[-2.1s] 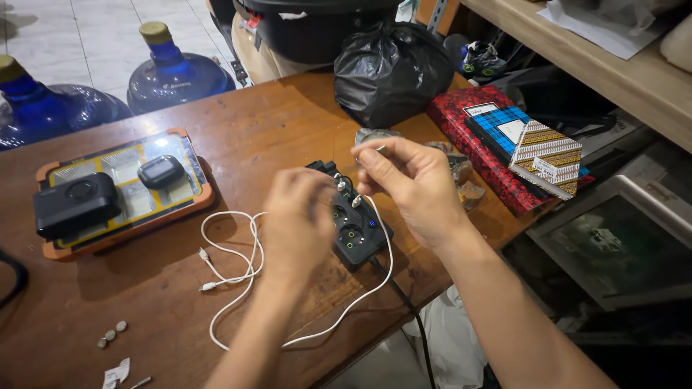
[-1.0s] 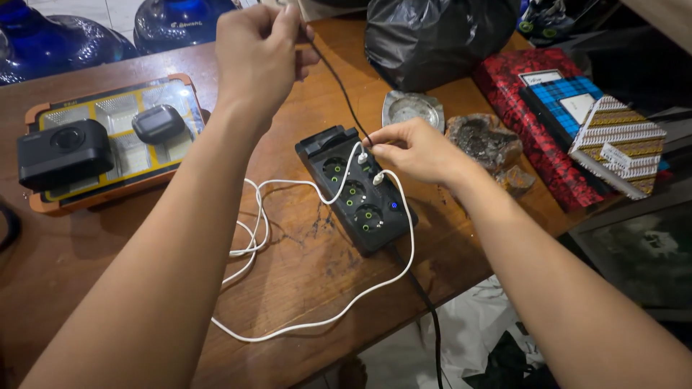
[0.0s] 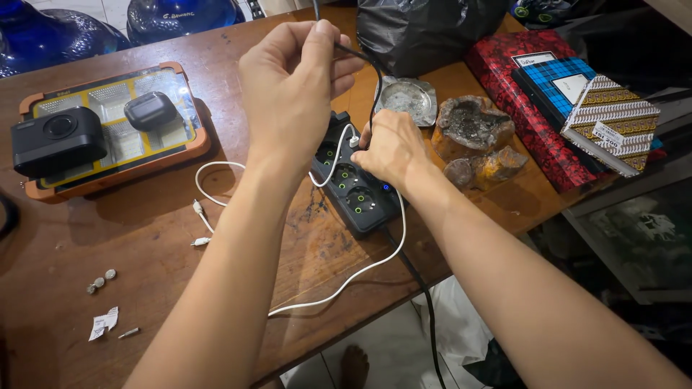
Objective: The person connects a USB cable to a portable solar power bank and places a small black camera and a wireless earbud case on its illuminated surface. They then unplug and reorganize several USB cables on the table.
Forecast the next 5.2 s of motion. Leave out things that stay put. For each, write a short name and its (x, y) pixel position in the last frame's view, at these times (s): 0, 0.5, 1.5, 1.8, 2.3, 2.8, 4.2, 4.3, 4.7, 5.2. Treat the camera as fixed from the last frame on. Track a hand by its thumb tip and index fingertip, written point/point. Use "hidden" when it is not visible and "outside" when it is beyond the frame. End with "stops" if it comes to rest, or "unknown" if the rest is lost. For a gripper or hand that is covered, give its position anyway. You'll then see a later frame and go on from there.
short black USB cable: (362, 56) (351, 74) (332, 79) (333, 81) (293, 114) (308, 95) (299, 137) (295, 138) (282, 155) (148, 134)
left hand: (324, 20)/(340, 38) (324, 46)/(335, 58) (304, 57)/(313, 65) (303, 58)/(313, 66) (210, 43)/(227, 38) (295, 87)/(308, 91) (315, 166)/(327, 170) (309, 162)/(321, 157) (289, 179)/(294, 165) (169, 167)/(168, 156)
right hand: (356, 158)/(364, 143) (362, 148)/(361, 148) (365, 158)/(356, 153) (366, 156)/(359, 155) (389, 91)/(385, 84) (345, 54)/(339, 33) (304, 105)/(292, 117) (297, 115)/(285, 128) (287, 146)/(274, 153) (158, 121)/(145, 135)

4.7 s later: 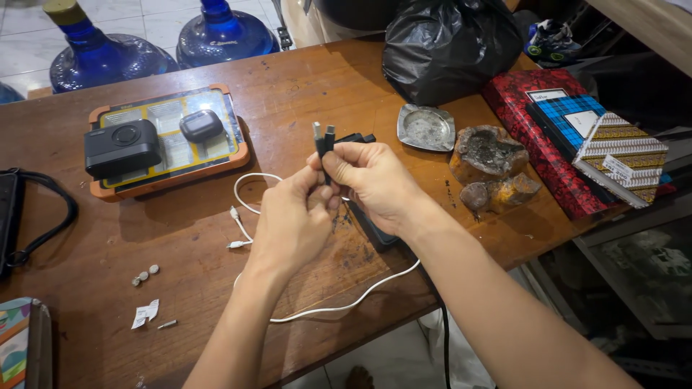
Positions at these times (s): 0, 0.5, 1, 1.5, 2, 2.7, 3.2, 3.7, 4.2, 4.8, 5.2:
short black USB cable: (325, 162) (230, 136) (81, 232) (126, 231) (128, 238) (131, 241) (129, 251) (118, 270) stops
left hand: (329, 184)/(333, 172) (234, 166)/(232, 157) (83, 244)/(85, 242) (121, 244)/(113, 250) (117, 250)/(114, 251) (116, 256)/(118, 252) (126, 257)/(110, 249) (203, 222)/(198, 215) (309, 273)/(292, 243) (339, 235)/(315, 207) (369, 209)/(347, 179)
right hand: (329, 155)/(316, 161) (229, 128)/(216, 139) (119, 289)/(105, 248) (152, 328)/(131, 307) (159, 288)/(153, 278) (172, 354)/(154, 345) (169, 351)/(143, 348) (377, 187)/(373, 169) (399, 255)/(403, 221) (408, 258)/(407, 226) (426, 194)/(428, 178)

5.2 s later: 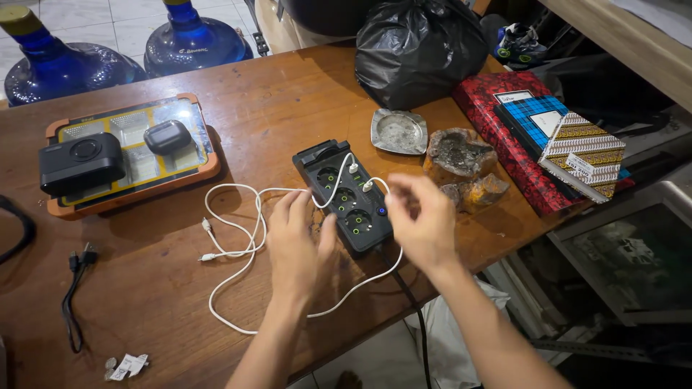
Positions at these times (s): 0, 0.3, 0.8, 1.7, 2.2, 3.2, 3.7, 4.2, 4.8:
shorter white USB cable: (267, 190) (267, 190) (277, 217) (276, 214) (275, 140) (195, 16) (265, 95) outside (195, 17)
left hand: (332, 219)/(308, 190) (342, 178)/(337, 168) (343, 181)/(336, 174) (339, 220)/(323, 197) (230, 165)/(243, 176) (59, 33)/(118, 77) (176, 100)/(325, 162) outside/(92, 29) outside/(167, 34)
right hand: (388, 201)/(390, 184) (350, 180)/(357, 162) (345, 175)/(360, 168) (358, 165)/(361, 161) (419, 93)/(421, 87) (305, 9)/(288, 32) outside unknown

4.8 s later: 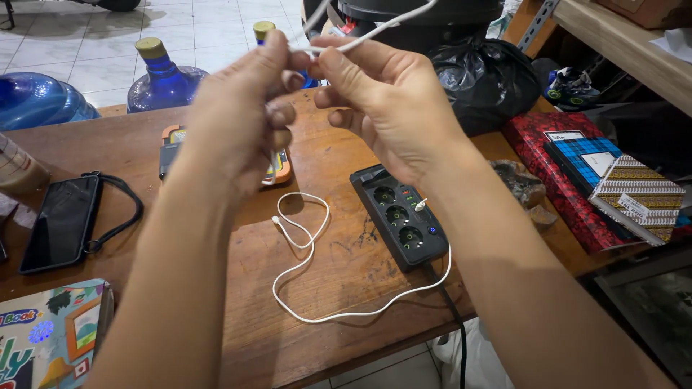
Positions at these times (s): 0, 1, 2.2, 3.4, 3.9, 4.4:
shorter white USB cable: (314, 49) (325, 89) (331, 174) outside outside (327, 37)
left hand: (271, 33)/(298, 61) (298, 55)/(322, 98) (322, 82)/(334, 111) outside outside (361, 13)/(387, 63)
right hand: (333, 56)/(318, 46) (336, 66)/(326, 67) (399, 171)/(379, 165) outside outside outside

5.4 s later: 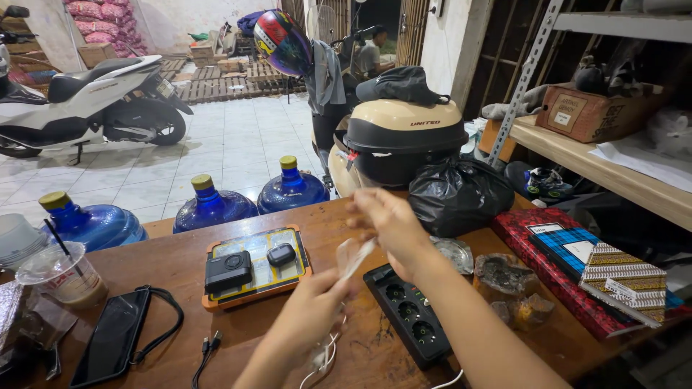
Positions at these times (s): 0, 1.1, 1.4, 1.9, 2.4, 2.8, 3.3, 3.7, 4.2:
shorter white USB cable: (346, 276) (239, 366) (237, 374) (238, 373) stops
longer white USB cable: (314, 374) (314, 374) (314, 374) (314, 374) (314, 374) (314, 374) (314, 374) (314, 374) outside
left hand: (345, 281)/(352, 292) (238, 350)/(244, 356) (239, 359)/(232, 365) (234, 354)/(231, 357) (303, 338)/(292, 338) (402, 339)/(384, 323) (437, 363)/(405, 341) (429, 363)/(399, 335) (428, 364)/(389, 305)
right hand: (361, 197)/(351, 201) (244, 373)/(243, 369) (237, 375)/(244, 366) (245, 367)/(249, 362) (340, 308)/(342, 305) (410, 299)/(415, 274) (422, 312)/(423, 289) (422, 300)/(423, 287) (420, 300)/(426, 292)

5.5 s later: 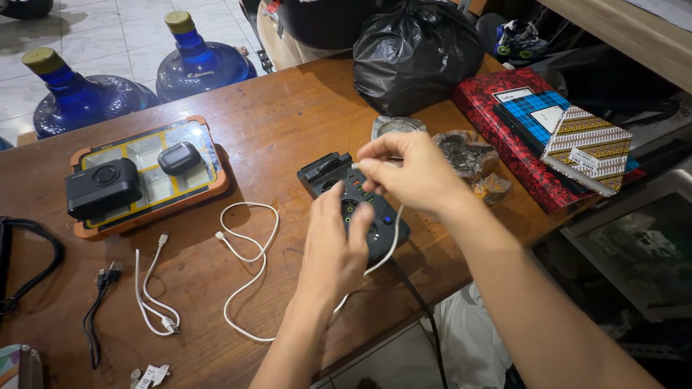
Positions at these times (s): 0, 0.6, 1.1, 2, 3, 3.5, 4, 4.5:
longer white USB cable: (254, 337) (339, 268) (197, 113) hidden hidden hidden hidden hidden
left hand: (369, 216)/(341, 183) (369, 286)/(370, 270) (96, 112)/(102, 94) unknown
right hand: (359, 165)/(356, 159) (555, 2)/outside (563, 116)/(565, 112) unknown

